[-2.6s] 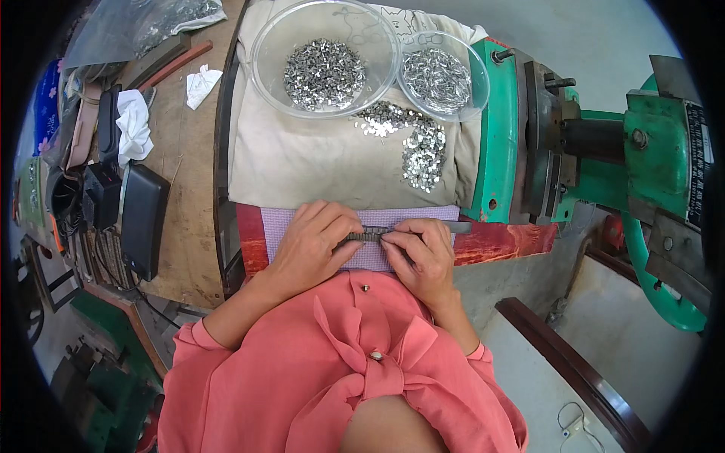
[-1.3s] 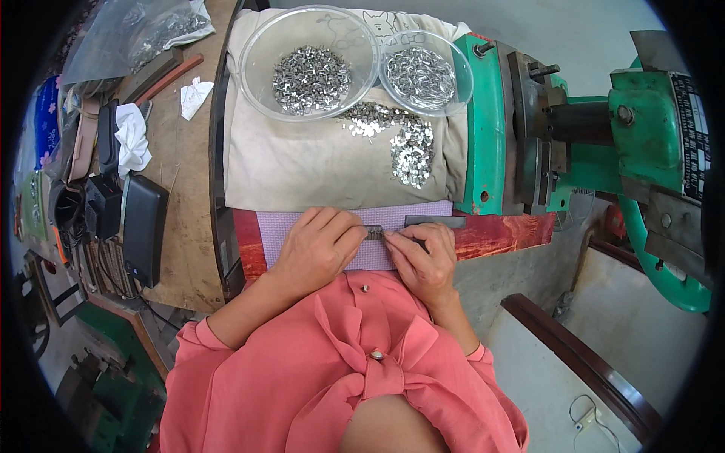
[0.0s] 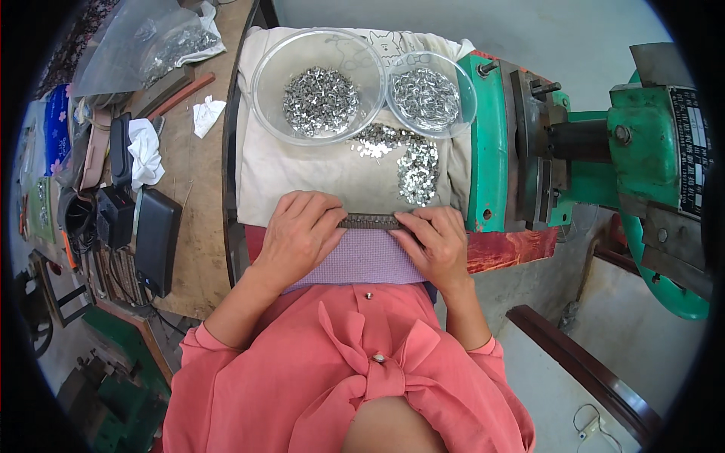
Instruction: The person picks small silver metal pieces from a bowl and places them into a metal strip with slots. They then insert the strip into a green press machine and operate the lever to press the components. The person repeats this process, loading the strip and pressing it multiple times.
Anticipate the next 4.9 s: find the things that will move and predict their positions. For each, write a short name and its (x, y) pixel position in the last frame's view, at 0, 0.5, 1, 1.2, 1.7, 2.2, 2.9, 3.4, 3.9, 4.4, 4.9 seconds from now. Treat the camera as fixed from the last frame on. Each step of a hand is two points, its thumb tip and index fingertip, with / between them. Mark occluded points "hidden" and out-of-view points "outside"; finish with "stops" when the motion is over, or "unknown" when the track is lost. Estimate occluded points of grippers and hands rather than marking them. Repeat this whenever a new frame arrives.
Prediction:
slotted dark metal strip: (366, 221) (345, 219) (335, 219) (339, 219) (345, 222) (353, 224) stops
left hand: (336, 233)/(341, 214) (330, 235)/(329, 213) (326, 235)/(323, 212) (325, 235)/(324, 214) (328, 236)/(326, 215) (326, 236)/(326, 215) (324, 234)/(324, 213) (321, 238)/(321, 218) stops
right hand: (396, 235)/(401, 216) (383, 234)/(383, 218) (365, 231)/(363, 221) (376, 233)/(376, 215) (391, 239)/(394, 222) (395, 239)/(406, 222) (393, 239)/(404, 221) (393, 241)/(403, 225) (397, 241)/(404, 227) (399, 234)/(403, 225) (395, 238)/(401, 228)

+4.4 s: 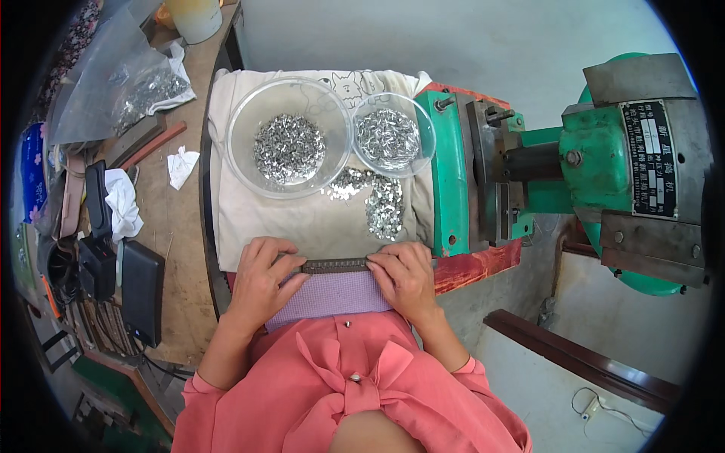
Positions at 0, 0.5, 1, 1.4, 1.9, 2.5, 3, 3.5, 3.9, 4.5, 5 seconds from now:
small silver metal pieces: hidden hidden hidden hidden hidden hidden hidden (395, 126) (410, 119) (420, 123) (417, 119)
left hand: (300, 280)/(298, 261) (300, 281)/(298, 262) (305, 280)/(300, 259) (305, 277)/(301, 259) (308, 280)/(304, 263) (310, 281)/(305, 264) (310, 276)/(305, 262) (329, 274)/(336, 260) (382, 150)/(387, 132) (411, 129)/(416, 114) (404, 122)/(401, 120)
right hand: (372, 266)/(374, 258) (368, 270)/(373, 260) (410, 197)/(415, 188) (409, 126)/(410, 121) (406, 135)/(408, 129) (400, 134)/(401, 126) (396, 131)/(398, 126) (399, 132)/(402, 124) (411, 126)/(409, 121) (427, 122)/(416, 118) (421, 119)/(408, 116)

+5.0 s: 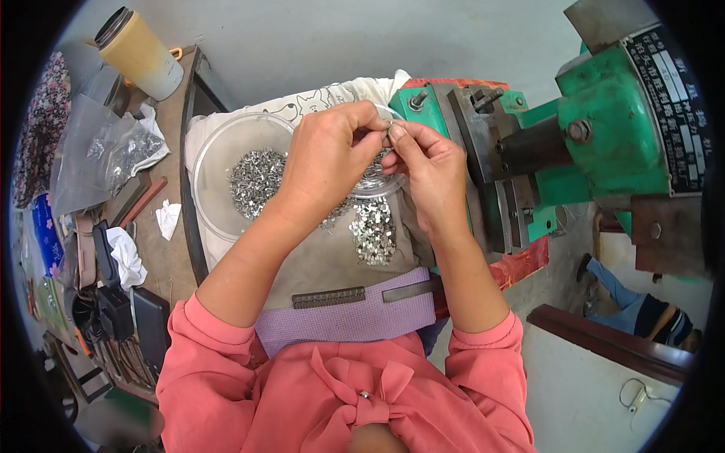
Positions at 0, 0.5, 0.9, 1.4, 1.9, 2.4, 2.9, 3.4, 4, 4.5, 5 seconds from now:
slotted dark metal strip: (326, 298) (326, 298) (326, 298) (326, 298) (326, 298) (326, 298) (318, 299) (316, 300) (309, 302) (297, 303) (296, 302)
small silver metal pieces: (389, 127) (372, 136) (369, 129) (372, 124) (386, 134) (327, 263) (320, 273) (326, 271) (313, 282) (299, 292) hidden
left hand: (374, 133)/(372, 132) (358, 139)/(358, 138) (359, 130)/(357, 126) (367, 129)/(367, 129) (345, 154)/(354, 129) (284, 306)/(287, 290) (301, 313)/(297, 291) (296, 314)/(293, 295) (294, 315)/(284, 297) stops
right hand: (392, 126)/(380, 126) (379, 139)/(371, 127) (380, 140)/(371, 130) (378, 123)/(366, 123) (393, 129)/(385, 130) (336, 266)/(335, 259) (329, 275)/(331, 272) (334, 275)/(335, 272) (319, 285)/(320, 280) (304, 296)/(308, 289) (304, 299)/(306, 290)

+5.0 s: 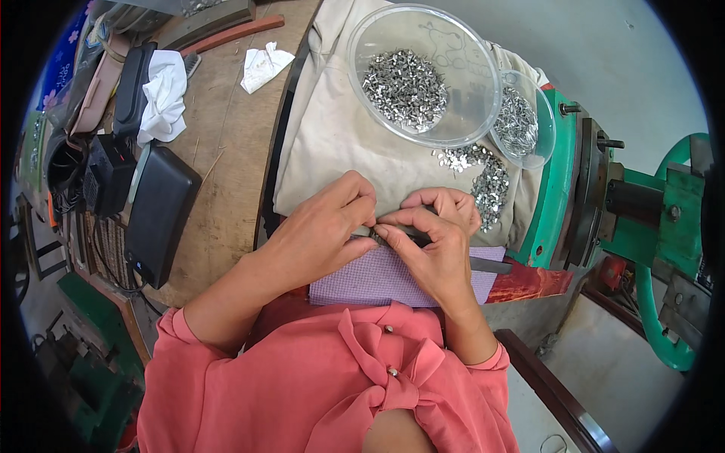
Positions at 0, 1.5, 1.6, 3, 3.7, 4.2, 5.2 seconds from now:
slotted dark metal strip: (375, 234) (382, 237) (383, 237) (396, 238) (398, 240) stops
right hand: (382, 234)/(388, 225) (392, 238)/(402, 227) (393, 238)/(403, 227) (409, 244)/(420, 234) (417, 245)/(426, 237) (419, 246)/(432, 236) (435, 249)/(444, 240)

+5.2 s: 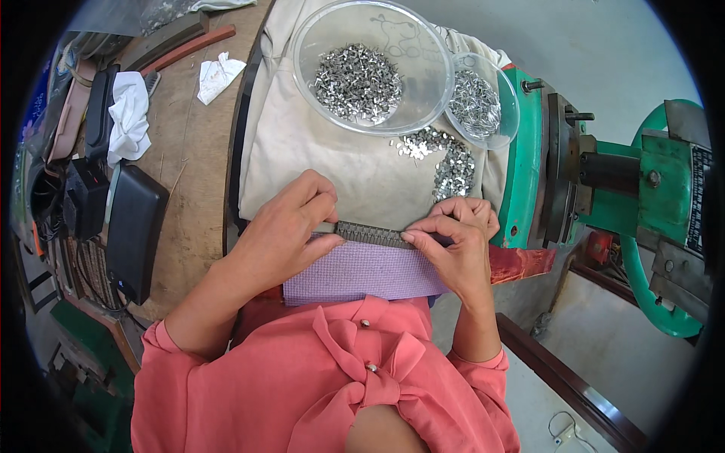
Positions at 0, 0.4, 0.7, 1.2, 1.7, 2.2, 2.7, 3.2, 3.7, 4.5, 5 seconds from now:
flat plain metal strip: (473, 250) (473, 250) (473, 250) (473, 250) (473, 250) (473, 250) (473, 250) (473, 250) (473, 250) (455, 252) (455, 252)
right hand: (406, 240)/(414, 230) (407, 241)/(415, 230) (410, 240)/(418, 232) (419, 242)/(425, 235) (468, 163)/(475, 159) (458, 147)/(460, 139) (403, 241)/(408, 227) (388, 239)/(392, 230) (471, 120)/(478, 115) (445, 268)/(471, 247) (450, 267)/(468, 249)

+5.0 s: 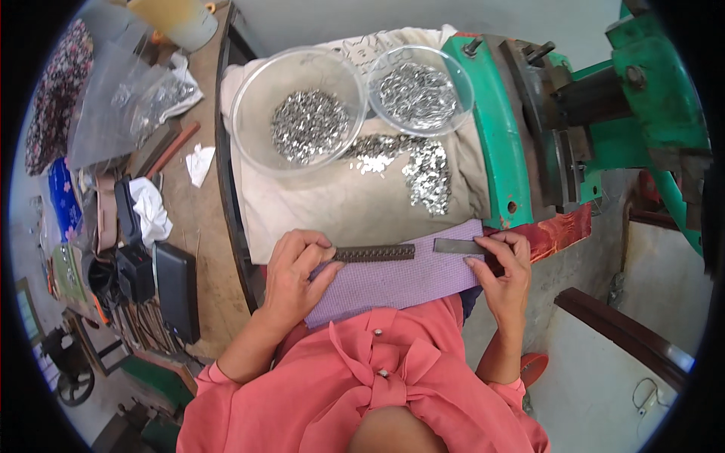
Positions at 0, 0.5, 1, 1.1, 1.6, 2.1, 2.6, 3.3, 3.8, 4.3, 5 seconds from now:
slotted dark metal strip: (370, 254) (371, 254) (373, 252) (373, 252) (374, 252) (374, 251) (358, 255) (367, 258) (371, 264) (373, 262) (554, 220)
flat plain metal strip: (466, 247) (465, 249) (466, 247) (466, 248) (466, 248) (460, 251) (367, 253) (368, 252) (373, 258) (379, 258) (568, 224)
left hand: (336, 268)/(326, 256) (339, 268)/(329, 258) (337, 266)/(329, 254) (336, 267)/(331, 253) (332, 268)/(330, 254) (331, 268)/(329, 252) (327, 254)/(319, 254) (333, 261)/(323, 260) (334, 277)/(332, 257) (335, 276)/(338, 259) (523, 197)/(537, 186)
right hand: (469, 262)/(481, 239) (469, 262)/(479, 239) (469, 260)/(479, 238) (470, 259)/(479, 239) (469, 259)/(479, 240) (463, 262)/(474, 245) (394, 261)/(395, 242) (396, 265)/(398, 237) (402, 272)/(407, 251) (404, 268)/(409, 251) (555, 239)/(574, 234)

